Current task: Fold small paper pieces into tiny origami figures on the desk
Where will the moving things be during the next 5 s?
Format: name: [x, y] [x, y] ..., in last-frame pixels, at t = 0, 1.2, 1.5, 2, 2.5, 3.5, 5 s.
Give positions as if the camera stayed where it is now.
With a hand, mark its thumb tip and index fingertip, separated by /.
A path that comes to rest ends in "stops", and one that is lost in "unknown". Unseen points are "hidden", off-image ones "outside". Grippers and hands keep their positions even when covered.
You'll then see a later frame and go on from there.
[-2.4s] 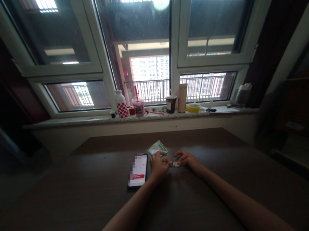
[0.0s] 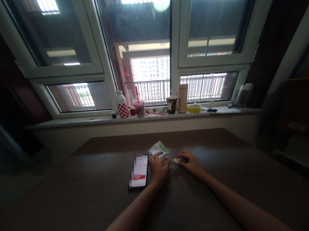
small folded origami figure: [176, 160] [186, 152] stops
left hand: [169, 160]/[170, 160] [173, 165]/[168, 157] [172, 164]/[167, 157] [171, 164]/[165, 157] [165, 161]/[164, 156] [163, 161]/[165, 159] [170, 160]/[170, 161]
right hand: [177, 163]/[175, 159] [187, 153]/[189, 153] [187, 153]/[191, 153] [188, 152]/[192, 151] [184, 155]/[180, 153] [181, 159]/[177, 160] [177, 162]/[175, 163]

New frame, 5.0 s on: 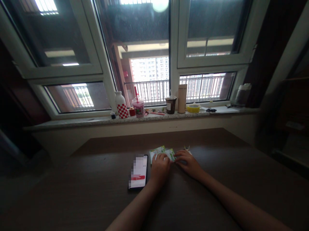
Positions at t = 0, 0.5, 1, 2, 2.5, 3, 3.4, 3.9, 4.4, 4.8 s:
green and white paper sheet: [169, 155] [171, 161] [175, 164] [174, 162] stops
left hand: [170, 161]/[170, 161] [166, 159]/[164, 156] [167, 160]/[162, 154] [173, 164]/[172, 165] [171, 162]/[171, 157] [170, 163]/[172, 164] [170, 163]/[171, 164] [173, 166]/[174, 168] [170, 165]/[172, 166] [169, 165]/[170, 163]
right hand: [177, 162]/[175, 164] [181, 170]/[180, 170] [184, 172]/[175, 165] [180, 169]/[177, 169] [178, 161]/[175, 160] [178, 166]/[175, 164] [179, 162]/[174, 159] [178, 163]/[174, 162] stops

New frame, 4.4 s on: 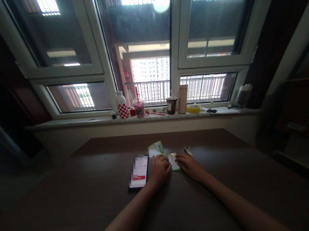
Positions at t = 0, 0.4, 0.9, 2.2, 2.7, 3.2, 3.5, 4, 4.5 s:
left hand: [171, 165]/[172, 166] [170, 166]/[170, 164] [170, 165]/[171, 164] [170, 165]/[170, 163] [171, 165]/[172, 162] [172, 164]/[173, 157] stops

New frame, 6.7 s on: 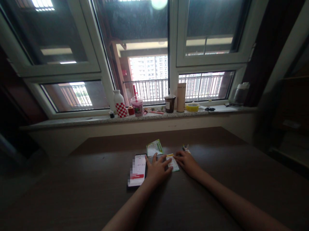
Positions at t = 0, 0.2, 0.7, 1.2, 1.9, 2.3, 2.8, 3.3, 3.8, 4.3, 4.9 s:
right hand: [177, 160]/[172, 158] [176, 159]/[171, 156] [177, 159]/[173, 153] [174, 158]/[173, 157] [176, 164]/[173, 157] [178, 170]/[174, 157] [179, 171]/[174, 157] [179, 164]/[176, 164] [177, 159]/[173, 158] stops

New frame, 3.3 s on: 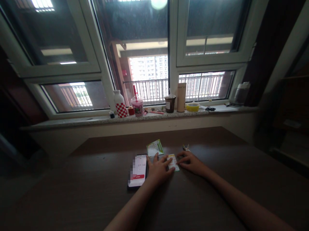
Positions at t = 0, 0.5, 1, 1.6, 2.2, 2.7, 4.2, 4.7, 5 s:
right hand: [179, 164]/[177, 164] [178, 160]/[174, 158] [177, 159]/[173, 155] [176, 158]/[174, 157] [177, 165]/[174, 157] [179, 172]/[175, 158] [177, 158]/[174, 155] stops

